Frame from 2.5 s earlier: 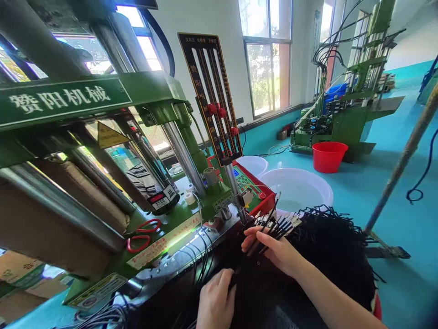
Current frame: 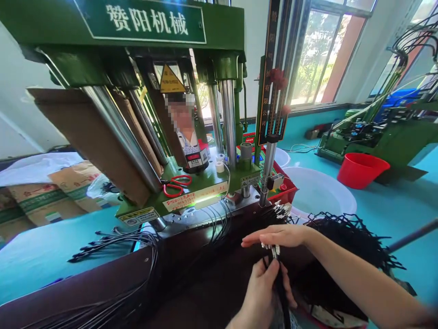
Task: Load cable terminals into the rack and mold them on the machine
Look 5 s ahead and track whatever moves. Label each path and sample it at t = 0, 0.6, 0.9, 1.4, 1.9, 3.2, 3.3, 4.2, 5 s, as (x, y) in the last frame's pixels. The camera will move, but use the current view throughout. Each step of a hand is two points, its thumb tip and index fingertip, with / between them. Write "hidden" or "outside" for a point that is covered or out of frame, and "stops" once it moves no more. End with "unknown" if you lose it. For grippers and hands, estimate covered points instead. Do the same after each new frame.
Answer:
bunch of black cables with metal terminals: (274, 270) (237, 259) (235, 263) (259, 262) hidden (250, 266) (248, 266) (255, 266) (254, 267)
slotted metal terminal rack: hidden (222, 217) (221, 221) (264, 226) (258, 226) (258, 226) (263, 225) (256, 230) (254, 234)
left hand: (278, 257)/(284, 267) (242, 242)/(244, 253) (241, 246)/(244, 256) (270, 245)/(264, 253) unknown
right hand: (259, 239)/(242, 242) (244, 214)/(233, 208) (248, 220)/(241, 220) (276, 235)/(267, 230) (273, 241)/(264, 232) (275, 243)/(266, 234) (277, 240)/(268, 232) (274, 247)/(265, 236) (273, 247)/(262, 239)

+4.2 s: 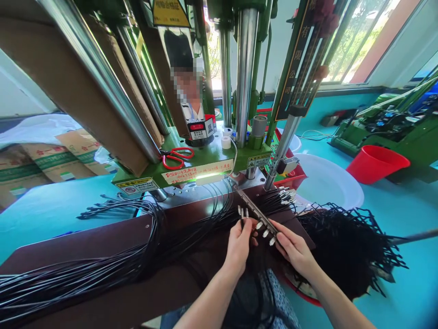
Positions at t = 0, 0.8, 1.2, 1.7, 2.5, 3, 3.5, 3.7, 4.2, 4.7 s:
bunch of black cables with metal terminals: (255, 249) (253, 249) (250, 250) (251, 252) (252, 252) (251, 253) (251, 266) (253, 266) (241, 239) (215, 231)
slotted metal terminal rack: (259, 214) (256, 217) (258, 217) (255, 219) (254, 221) (253, 220) (271, 222) (277, 223) (256, 206) (245, 203)
left hand: (251, 218)/(253, 225) (252, 225)/(251, 233) (233, 217)/(238, 224) (242, 215)/(245, 226) (237, 218)/(237, 240) (236, 217)/(233, 238) (236, 225)/(240, 236) (226, 249)/(227, 249) (206, 240)/(211, 240) (127, 283)/(126, 259)

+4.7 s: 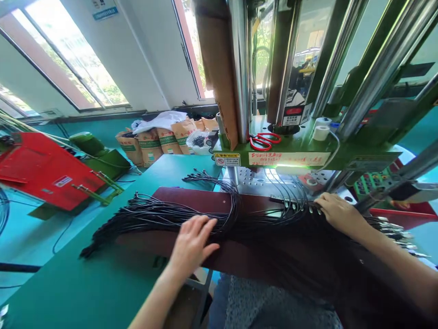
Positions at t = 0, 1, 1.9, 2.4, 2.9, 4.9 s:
bunch of black cables with metal terminals: (287, 233) (287, 230) (305, 228) (288, 220) stops
slotted metal terminal rack: (332, 219) (302, 203) stops
bunch of black cables with molded ends: (293, 194) (293, 194) (293, 194) (288, 184) hidden (303, 201)
left hand: (215, 239)/(216, 221) (183, 217)/(186, 211) (231, 212)/(233, 196) (288, 181)/(283, 179) unknown

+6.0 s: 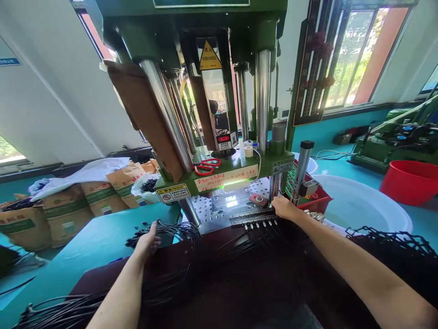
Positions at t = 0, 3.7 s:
bunch of black cables with metal terminals: (250, 242) (248, 215)
left hand: (157, 220)/(159, 235) (225, 195)/(227, 197)
right hand: (273, 208)/(271, 209) (239, 188)/(236, 191)

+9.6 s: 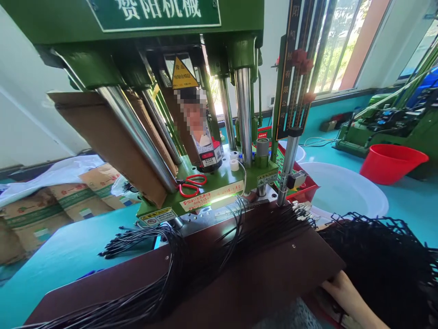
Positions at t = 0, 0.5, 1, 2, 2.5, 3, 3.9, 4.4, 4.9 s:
bunch of black cables with metal terminals: hidden hidden (276, 223) (277, 206) (289, 256) (297, 284) (301, 275) (291, 283) (279, 282)
right hand: (317, 274)/(317, 267) (326, 276)/(315, 264) (352, 303)/(331, 275) (295, 223)/(288, 208) (279, 256)/(269, 265) (288, 254)/(272, 252) (274, 248)/(258, 246) (271, 243)/(275, 268) (283, 248)/(281, 255)

